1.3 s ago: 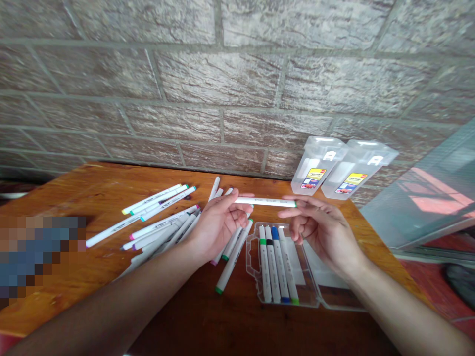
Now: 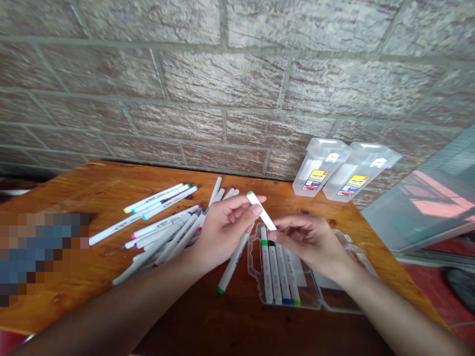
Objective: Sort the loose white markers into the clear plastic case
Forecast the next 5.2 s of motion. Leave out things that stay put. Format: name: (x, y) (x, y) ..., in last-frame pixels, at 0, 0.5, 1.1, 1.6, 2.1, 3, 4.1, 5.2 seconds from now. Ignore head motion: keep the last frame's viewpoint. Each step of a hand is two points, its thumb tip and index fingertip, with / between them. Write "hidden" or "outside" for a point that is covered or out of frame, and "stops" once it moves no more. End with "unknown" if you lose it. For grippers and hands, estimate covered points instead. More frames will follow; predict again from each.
white marker with green ends: (263, 214) (281, 244) (281, 246) (281, 244) (281, 244) (272, 231) (280, 245) (281, 240)
left hand: (266, 207)/(269, 202) (277, 249)/(296, 233) (278, 252)/(298, 237) (279, 252)/(294, 238) (279, 250)/(293, 239) (274, 239)/(285, 226) (279, 249)/(296, 237) (274, 243)/(285, 235)
right hand: (270, 236)/(264, 233) (273, 239)/(266, 234) (275, 238)/(269, 231) (275, 238)/(269, 231) (275, 238)/(269, 234) (274, 239)/(264, 233) (276, 235)/(269, 230) (295, 247)/(284, 222)

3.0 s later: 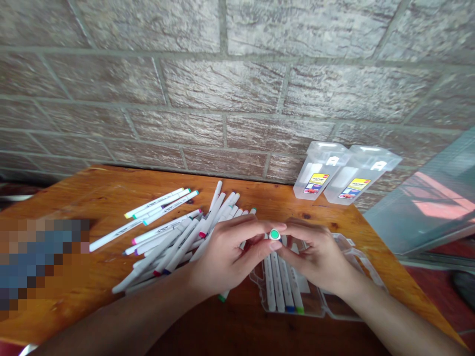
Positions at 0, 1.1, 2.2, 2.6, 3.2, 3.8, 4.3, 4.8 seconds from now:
white marker with green ends: (274, 236) (282, 250) (283, 245) (282, 249) (282, 246) (282, 245) (282, 244) (279, 242)
left hand: (276, 244)/(287, 231) (281, 255)/(298, 243) (276, 248)/(286, 240) (277, 251)/(280, 248) (275, 247)/(272, 247) (274, 245)/(275, 244) (276, 244)/(275, 243) (272, 242)/(282, 239)
right hand: (275, 244)/(266, 238) (278, 240)/(270, 235) (297, 252)/(285, 227) (293, 255)/(284, 250) (293, 253)/(284, 247) (292, 250)/(287, 249) (294, 251)/(285, 247) (298, 252)/(285, 239)

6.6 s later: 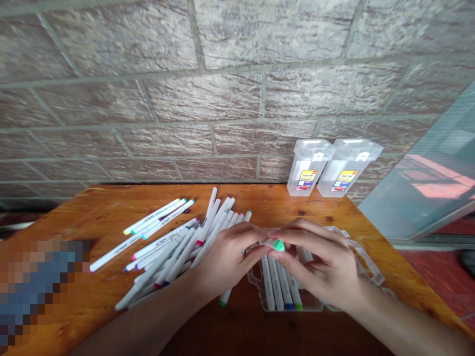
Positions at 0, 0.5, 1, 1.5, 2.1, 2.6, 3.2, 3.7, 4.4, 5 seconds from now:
white marker with green ends: (273, 243) (273, 253) (272, 257) (272, 257) (272, 257) (272, 257) (272, 257) (272, 257) (285, 240) (264, 236)
left hand: (270, 248)/(277, 242) (269, 246)/(274, 243) (269, 249)/(274, 246) (269, 248)/(275, 246) (269, 248)/(275, 246) (269, 249)/(275, 246) (269, 250)/(274, 245) (268, 249)/(274, 247) (266, 241)/(271, 238) (259, 217)/(258, 223)
right hand: (277, 252)/(272, 243) (276, 258)/(268, 248) (278, 260)/(269, 253) (278, 261)/(270, 254) (279, 259)/(268, 255) (278, 261)/(268, 254) (278, 260)/(270, 255) (279, 261)/(269, 254) (285, 243)/(290, 240) (268, 242)/(270, 240)

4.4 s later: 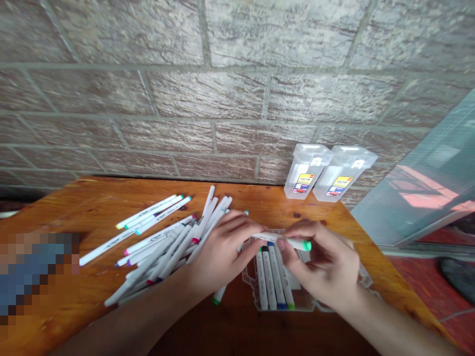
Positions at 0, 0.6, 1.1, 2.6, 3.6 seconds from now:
white marker with green ends: (281, 240) (261, 236) (287, 231) (292, 263) (292, 264)
left hand: (262, 241)/(267, 238) (257, 216)/(255, 223) (276, 267)/(280, 263) (295, 312)/(303, 303) (299, 313)/(310, 307)
right hand: (281, 242)/(286, 240) (264, 241)/(266, 240) (278, 219)/(277, 194) (284, 253)/(283, 248) (285, 255)/(285, 246)

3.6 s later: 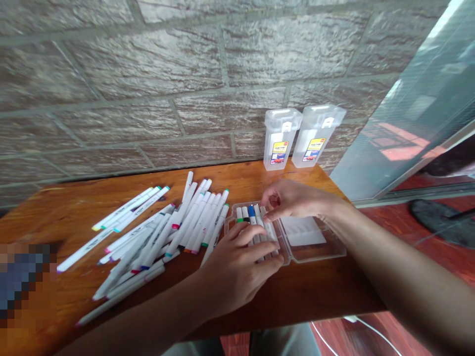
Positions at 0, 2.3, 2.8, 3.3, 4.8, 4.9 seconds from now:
white marker with a thin dark band: hidden (139, 231) hidden hidden (237, 185) (237, 183)
left hand: (276, 267)/(287, 260) (124, 241)/(135, 246) unknown

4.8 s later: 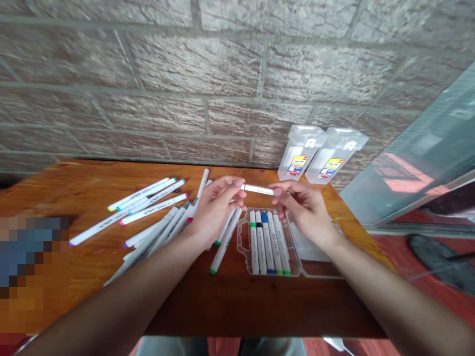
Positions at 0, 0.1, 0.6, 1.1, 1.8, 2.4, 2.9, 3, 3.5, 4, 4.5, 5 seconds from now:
white marker with a thin dark band: (260, 190) (260, 188) (265, 185) (266, 186) (268, 188) (276, 189) (279, 189) (279, 189) (279, 194) (281, 188) stops
left hand: (245, 181)/(244, 184) (244, 182)/(245, 183) (241, 184)/(246, 181) (241, 184)/(249, 182) (245, 185)/(250, 183) (253, 196)/(264, 184) (260, 205)/(268, 187) (261, 205)/(268, 187) (256, 195)/(268, 194) (259, 199)/(265, 186) (257, 194)/(264, 189) (257, 194)/(262, 188)
right hand: (274, 190)/(269, 189) (276, 187)/(272, 187) (280, 186)/(279, 182) (281, 187)/(279, 183) (280, 188)/(278, 185) (291, 182)/(291, 178) (293, 181)/(292, 179) (293, 182)/(292, 179) (294, 182)/(294, 180) (297, 179)/(297, 177) stops

